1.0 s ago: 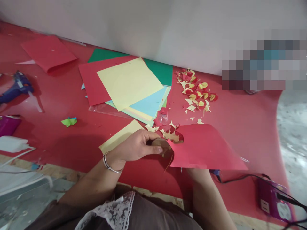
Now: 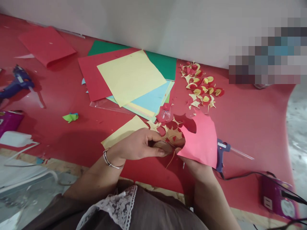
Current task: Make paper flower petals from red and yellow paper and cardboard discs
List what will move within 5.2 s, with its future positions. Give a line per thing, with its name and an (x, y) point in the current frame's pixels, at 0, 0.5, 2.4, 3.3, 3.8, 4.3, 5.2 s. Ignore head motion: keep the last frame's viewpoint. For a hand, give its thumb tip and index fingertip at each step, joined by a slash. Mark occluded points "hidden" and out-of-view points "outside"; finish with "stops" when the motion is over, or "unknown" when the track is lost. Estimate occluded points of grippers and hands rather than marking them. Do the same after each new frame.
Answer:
red paper sheet with scalloped edge: (200, 143) (199, 141) (215, 138) (217, 139) (169, 77) (144, 86) (149, 90)
large cardboard disc: (163, 148) (162, 149) (143, 127) (143, 128) (143, 128) (143, 128) (143, 132)
small metal thread snips: hidden hidden hidden hidden (182, 138) (219, 154) (207, 161)
left hand: (170, 156)/(163, 157) (168, 157)/(151, 154) (155, 129)/(136, 142) (196, 127)/(197, 133) (136, 89)/(129, 94) (127, 98)/(118, 89) (140, 132)/(143, 127)

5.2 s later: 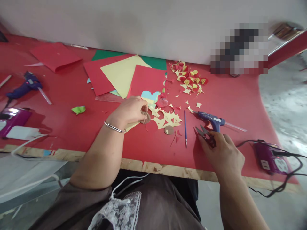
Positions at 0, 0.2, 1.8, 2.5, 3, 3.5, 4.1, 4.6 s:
red paper sheet with scalloped edge: (147, 80) (147, 80) (147, 80) (147, 80) (147, 80) (149, 75) (135, 61) (135, 66)
large cardboard disc: (145, 118) (144, 118) (159, 116) stops
small cardboard disc: (169, 130) (169, 130) hidden (168, 132) (166, 131) (167, 131) (180, 122) (186, 120)
left hand: (143, 117)/(144, 113) (143, 116)/(144, 112) (133, 112)/(130, 109) (140, 107)/(132, 106) (133, 92)/(129, 85) (136, 92)/(129, 91) (146, 83)/(139, 76) (162, 110)/(164, 112)
right hand: (200, 136)/(207, 134) (202, 138)/(207, 136) (171, 130)/(174, 130) (170, 130)/(170, 131) (170, 129)/(169, 131) (171, 130)/(170, 131) (184, 122)/(184, 122) (190, 119)/(190, 118)

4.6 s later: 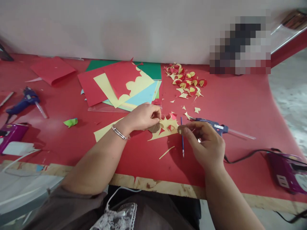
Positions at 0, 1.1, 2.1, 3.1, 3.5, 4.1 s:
small cardboard disc: (181, 129) (181, 130) (182, 128) (176, 129) (172, 129) hidden
spiky yellow paper scrap: (166, 127) (167, 104) (173, 129) (174, 124) (146, 91) (150, 103)
left hand: (156, 119)/(158, 121) (165, 105)/(160, 105) (184, 131)/(178, 123) (179, 120)/(174, 127) (144, 90)/(140, 91) (145, 98)/(145, 101)
right hand: (185, 129)/(186, 127) (183, 127)/(183, 127) (184, 126)/(185, 125) (180, 129)/(182, 128) (175, 130)/(179, 131) (152, 126)/(155, 122)

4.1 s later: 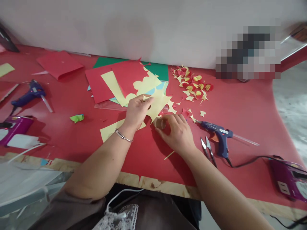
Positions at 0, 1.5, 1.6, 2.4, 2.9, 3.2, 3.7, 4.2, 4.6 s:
large cardboard disc: (160, 123) (174, 117) (174, 117) (173, 118) (167, 113) (169, 112) (169, 112) (171, 113) (176, 116)
spiky yellow paper scrap: (159, 103) (168, 119) (168, 119) (169, 119) (165, 118) (166, 118) (166, 119) (168, 120) (172, 124)
small metal thread snips: (208, 150) (208, 150) (208, 150) (208, 150) (209, 148) (210, 153) (207, 152) (209, 160) (198, 145)
left hand: (154, 99)/(153, 101) (173, 117)/(169, 115) (174, 117)/(168, 117) (178, 121)/(170, 116) (170, 114)/(164, 112) (174, 115)/(166, 113) (175, 114)/(167, 115) (176, 115)/(167, 118) (181, 116)/(170, 120)
right hand: (158, 127)/(161, 123) (177, 120)/(180, 112) (177, 120)/(180, 112) (177, 120)/(180, 114) (202, 144)/(204, 141) (208, 157)/(208, 154) (207, 158)/(209, 162) (210, 160)/(208, 165) (202, 146)/(202, 152)

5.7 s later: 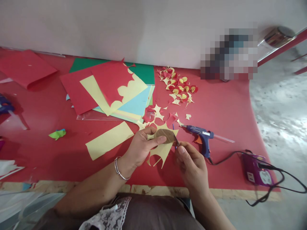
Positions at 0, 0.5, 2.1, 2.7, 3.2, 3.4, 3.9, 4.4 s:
large cardboard disc: (165, 136) (165, 137) (167, 146) (167, 148) (167, 150) (167, 150) (164, 153) (163, 152)
spiky yellow paper scrap: (162, 143) (162, 144) (161, 151) (160, 153) (159, 155) (159, 155) (154, 156) (152, 156)
small metal thread snips: (177, 142) (178, 142) (179, 149) (179, 150) (179, 151) (179, 152) (176, 150) (177, 149)
left hand: (168, 138)/(158, 139) (169, 138)/(160, 137) (172, 148)/(166, 147) (172, 152)/(169, 150) (172, 153)/(170, 152) (172, 155)/(171, 153) (169, 157)/(161, 159) (169, 158)/(164, 157)
right hand: (181, 146)/(175, 148) (181, 146)/(175, 147) (183, 152)/(177, 150) (182, 154)/(176, 154) (181, 154)/(175, 154) (180, 154)/(175, 154) (179, 155)/(175, 156) (181, 153)/(176, 154)

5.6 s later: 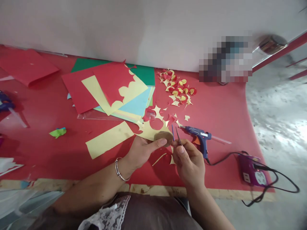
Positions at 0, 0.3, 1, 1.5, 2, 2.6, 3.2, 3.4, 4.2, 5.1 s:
large cardboard disc: (164, 139) (166, 142) (167, 145) (167, 147) (167, 148) (166, 147) (166, 147) (166, 146) (166, 148) (166, 150)
spiky yellow paper scrap: (153, 132) (155, 132) (157, 134) (160, 134) (163, 136) (166, 135) (168, 134) (169, 133) (173, 135) (178, 140)
small metal thread snips: (178, 139) (178, 145) (179, 149) (181, 151) (180, 151) stops
left hand: (169, 140)/(169, 139) (172, 144)/(172, 142) (173, 148)/(174, 146) (173, 149)/(176, 150) (173, 151)/(176, 150) (172, 151)/(176, 150) (172, 151)/(174, 150) (172, 150)/(172, 150) (174, 151)/(173, 151) (172, 154)/(167, 155)
right hand: (176, 146)/(172, 146) (181, 150)/(174, 154) (181, 151)/(177, 161) (183, 152)/(179, 164) (182, 153)/(177, 164) (181, 152)/(179, 165) (181, 151)/(179, 165) (182, 151)/(178, 163) (182, 151)/(178, 164) (182, 154)/(178, 165)

